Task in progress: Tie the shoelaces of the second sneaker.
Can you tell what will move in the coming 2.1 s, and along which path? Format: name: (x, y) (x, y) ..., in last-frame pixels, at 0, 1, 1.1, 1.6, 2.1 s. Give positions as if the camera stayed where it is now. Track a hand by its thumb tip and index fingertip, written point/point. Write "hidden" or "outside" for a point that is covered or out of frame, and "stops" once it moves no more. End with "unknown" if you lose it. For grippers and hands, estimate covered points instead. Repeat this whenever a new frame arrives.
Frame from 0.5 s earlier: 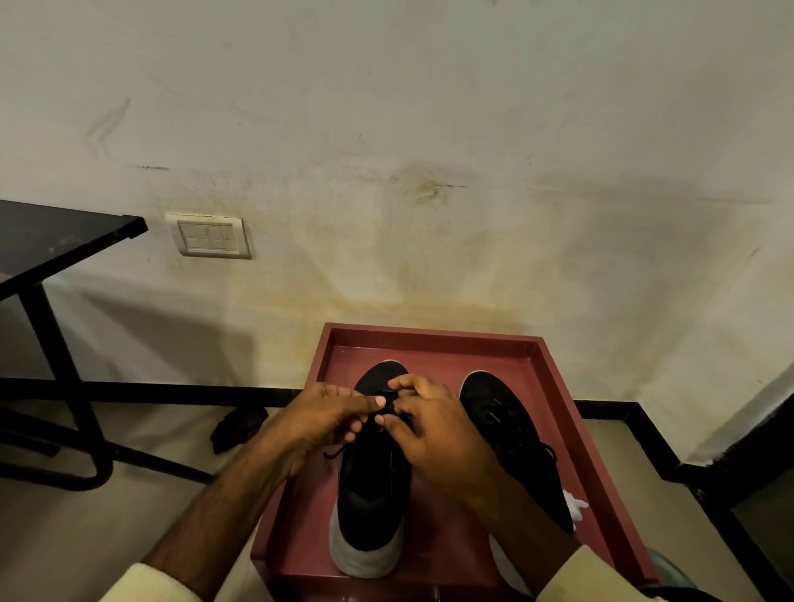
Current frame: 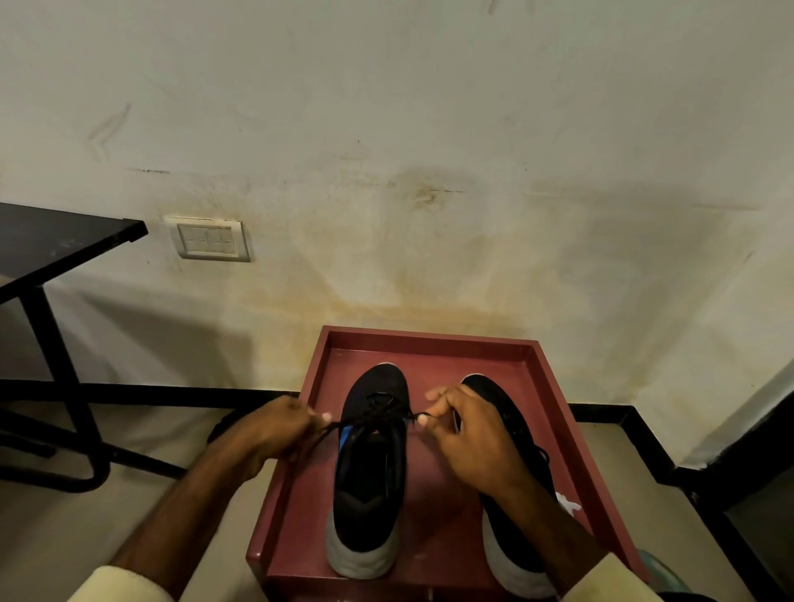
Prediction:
black sneaker with white sole: (368, 472) (371, 472) (375, 471) (393, 471) (393, 472)
black sneaker with white sole: (510, 479) (505, 481) (495, 477) (467, 476) (468, 479)
left hand: (331, 416)/(320, 434) (354, 462)/(357, 385) (363, 458)/(369, 392) (381, 456)/(388, 405) (389, 459)/(394, 426)
right hand: (418, 418)/(431, 427) (523, 490)/(498, 412) (510, 483)/(483, 408) (482, 479)/(463, 404) (481, 480)/(464, 403)

